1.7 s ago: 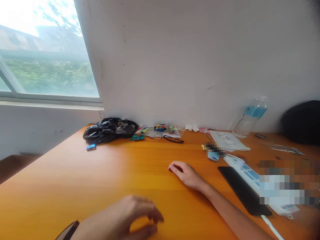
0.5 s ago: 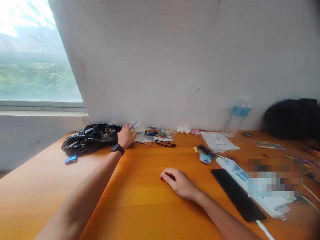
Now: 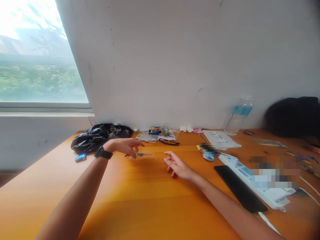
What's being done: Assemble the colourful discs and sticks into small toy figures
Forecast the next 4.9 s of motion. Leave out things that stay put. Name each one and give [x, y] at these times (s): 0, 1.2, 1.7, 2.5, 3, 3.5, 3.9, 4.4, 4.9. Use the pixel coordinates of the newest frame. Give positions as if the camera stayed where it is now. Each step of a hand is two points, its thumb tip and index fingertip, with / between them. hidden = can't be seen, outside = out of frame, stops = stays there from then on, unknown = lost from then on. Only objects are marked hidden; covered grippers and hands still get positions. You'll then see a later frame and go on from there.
small clear plastic bag: [141, 155] [144, 160] [133, 124] hidden hidden hidden hidden hidden hidden
yellow stick: hidden hidden [146, 169] [151, 172] [148, 150] [135, 164] [137, 155] [140, 149] [137, 154]
yellow disc: hidden hidden [144, 168] [153, 170] [145, 167] [138, 163] hidden hidden hidden
green stick: hidden [143, 163] [147, 177] stops
blue stick: hidden [149, 175] [158, 179] stops
blue disc: hidden [150, 173] [162, 180] stops
red stick: hidden [158, 170] [168, 176] stops
red disc: hidden [155, 170] [167, 177] stops
left hand: [136, 158]/[145, 148] [143, 146]/[139, 147] [131, 126]/[131, 122] [145, 158]/[146, 158] [146, 154]/[149, 151] [135, 163]/[138, 162] [139, 155]/[137, 154] [141, 151]/[140, 151] [137, 153]/[137, 155]
right hand: [164, 159]/[163, 156] [145, 156]/[146, 150] [152, 150]/[150, 148] [156, 177]/[157, 172] [149, 154]/[151, 158] [139, 162]/[140, 161] [138, 156]/[138, 155] [137, 151]/[140, 149] [134, 155]/[136, 153]

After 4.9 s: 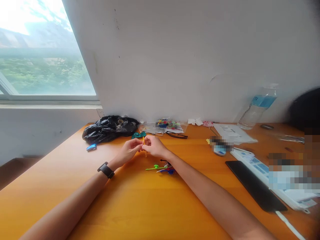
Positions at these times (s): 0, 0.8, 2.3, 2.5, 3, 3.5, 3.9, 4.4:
black stick: [165, 161] [165, 161] [151, 148] [152, 151] stops
black disc: [170, 162] [170, 162] [139, 155] [137, 153] stops
green stick: [154, 169] [154, 169] [154, 169] [154, 169] [148, 150] [139, 148] [140, 148] [144, 153]
green disc: [156, 166] [156, 166] [156, 166] [156, 166] [149, 152] [137, 150] [138, 151] hidden
left hand: [145, 145]/[145, 146] [141, 151]/[139, 149] [140, 159]/[138, 158] [140, 157]/[142, 153] [137, 150]/[138, 143] [138, 152]/[139, 148] [137, 153]/[139, 148] [139, 156]/[142, 155]
right hand: [142, 147]/[144, 145] [161, 159]/[163, 155] [151, 151]/[152, 148] [150, 155]/[152, 153] [148, 151]/[147, 151] [137, 145]/[139, 147] [139, 150]/[138, 148] [138, 154]/[141, 154]

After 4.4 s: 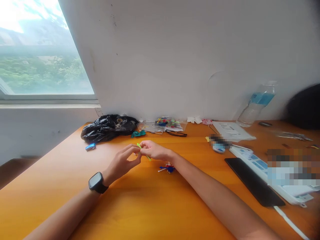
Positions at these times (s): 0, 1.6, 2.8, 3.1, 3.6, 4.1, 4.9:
green stick: [143, 151] [154, 149] stops
blue stick: [167, 169] [163, 168] [151, 141] [153, 143] [156, 146] stops
blue disc: [170, 169] hidden [142, 148] [142, 149] [143, 150] [143, 147] [142, 147]
red stick: [177, 167] [177, 167] [177, 167] [177, 167] [177, 167] [175, 162] [148, 149]
red disc: [176, 167] [176, 167] [176, 167] [176, 167] [176, 167] [174, 162] [146, 147]
left hand: [139, 155]/[142, 153] [139, 160]/[143, 148] [142, 151]/[143, 148] [142, 151]/[143, 147] [143, 152]/[144, 151] [142, 154]/[145, 148] [144, 154]/[145, 146]
right hand: [137, 152]/[140, 152] [170, 170]/[166, 167] [150, 145]/[150, 146] [155, 147]/[155, 143] [174, 171]/[175, 163] [175, 165]/[175, 162] [147, 148]/[148, 147]

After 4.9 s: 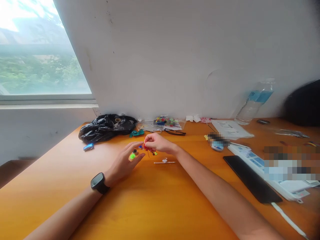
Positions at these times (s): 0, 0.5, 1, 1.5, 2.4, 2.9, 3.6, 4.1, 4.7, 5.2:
small clear plastic bag: [162, 119] [162, 119] [162, 119] [162, 119] [162, 119] [162, 119] [162, 119] [162, 119] [162, 119] [163, 112]
green stick: [152, 148] [152, 148] [152, 148] hidden hidden hidden [149, 144] [143, 153] stops
blue stick: [154, 145] [154, 145] [154, 145] hidden hidden hidden [153, 143] hidden hidden [147, 151]
red stick: [146, 148] [152, 143] [154, 147] hidden hidden hidden [152, 145] hidden hidden [145, 152]
red disc: [144, 146] [144, 154] [139, 150] stops
white stick: [165, 163] [165, 163] [164, 163] [141, 148] [141, 149] [144, 143] hidden hidden hidden hidden
white disc: [165, 161] [165, 161] [164, 161] [140, 149] hidden hidden [138, 157] [138, 155] hidden hidden
left hand: [143, 153]/[144, 145] [142, 156]/[145, 153] [139, 152]/[142, 149] [139, 153]/[142, 146] [142, 156]/[141, 158] [141, 155]/[143, 154] [140, 159]/[144, 145] [140, 158]/[145, 144] [146, 166]/[152, 149] [143, 158]/[147, 143]
right hand: [145, 147]/[146, 146] [152, 144]/[154, 146] [167, 167]/[166, 159] [141, 148]/[141, 151] [142, 156]/[143, 153] [143, 149]/[145, 149] [148, 147]/[151, 146] [141, 153]/[143, 151] [163, 128]/[161, 127] [169, 113]/[166, 114]

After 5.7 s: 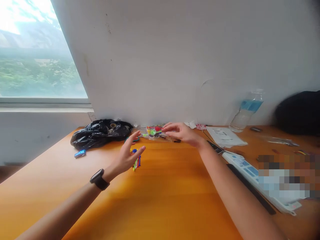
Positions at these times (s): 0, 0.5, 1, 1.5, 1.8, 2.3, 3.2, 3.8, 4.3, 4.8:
small clear plastic bag: [153, 132] [163, 155] [131, 120] hidden hidden hidden hidden hidden hidden hidden
white stick: hidden hidden [152, 159] [158, 162] [160, 159] [160, 139] [158, 146] [157, 152] [154, 154] [154, 154]
white disc: hidden hidden [153, 160] [156, 152] [157, 148] [160, 140] [154, 145] [148, 149] [143, 151] [143, 151]
green stick: [151, 133] [161, 161] [165, 170] stops
green disc: [152, 133] [165, 163] [162, 168] stops
blue stick with disc: hidden [170, 166] [175, 172] stops
red stick with disc: [158, 129] [166, 147] [176, 168] stops
left hand: [143, 146]/[141, 132] [161, 141]/[158, 144] [135, 118]/[131, 117] [145, 139]/[146, 139] [143, 142]/[144, 142] [150, 143]/[152, 142] [149, 152]/[150, 150] [149, 151]/[150, 151] [147, 145]/[149, 143] [147, 145]/[148, 146]
right hand: [165, 134]/[162, 133] [167, 153]/[162, 146] [160, 157]/[159, 148] [162, 166]/[160, 164] [163, 161]/[163, 161] [159, 139]/[160, 140] [149, 148]/[151, 147] [154, 148]/[154, 145] [168, 154]/[170, 152] [173, 155]/[173, 153]

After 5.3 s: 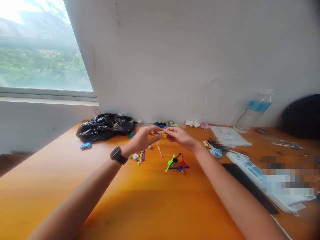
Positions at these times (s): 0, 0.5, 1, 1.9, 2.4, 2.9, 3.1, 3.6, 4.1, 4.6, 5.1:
yellow stick: [163, 133] [162, 136] [160, 131] [163, 147] [162, 150] stops
yellow disc: [164, 135] [161, 136] [158, 139] [153, 144] [153, 145] [153, 146] [153, 146] [153, 146] [153, 146] [153, 146] hidden
green stick: [170, 163] [170, 163] [170, 163] [170, 163] [168, 165] [165, 157] [165, 151] [159, 135] [163, 142] [164, 148] [164, 148]
green disc: [170, 162] [170, 162] [170, 162] [170, 162] [170, 163] [166, 155] [165, 152] [158, 139] [148, 150] [148, 152] hidden
black stick with disc: [175, 160] [175, 160] [175, 160] [175, 160] [175, 160] [175, 160] [175, 160] [175, 160] [175, 160] [175, 161] [164, 139]
left hand: [161, 136]/[164, 132] [161, 133]/[162, 134] [160, 135]/[160, 133] [158, 145]/[159, 144] [154, 148]/[155, 146] [152, 137]/[152, 139] [154, 138]/[153, 140] [161, 141]/[159, 141] [150, 155]/[152, 155] [148, 148]/[150, 148] [165, 144]/[166, 136]
right hand: [165, 131]/[165, 135] [158, 131]/[160, 135] [158, 132]/[159, 133] [161, 147]/[163, 144] [175, 164]/[171, 161] [171, 161]/[171, 160] [169, 154]/[168, 151] [158, 139]/[159, 138] [162, 146]/[162, 145] [180, 163]/[176, 161] [166, 140]/[166, 137]

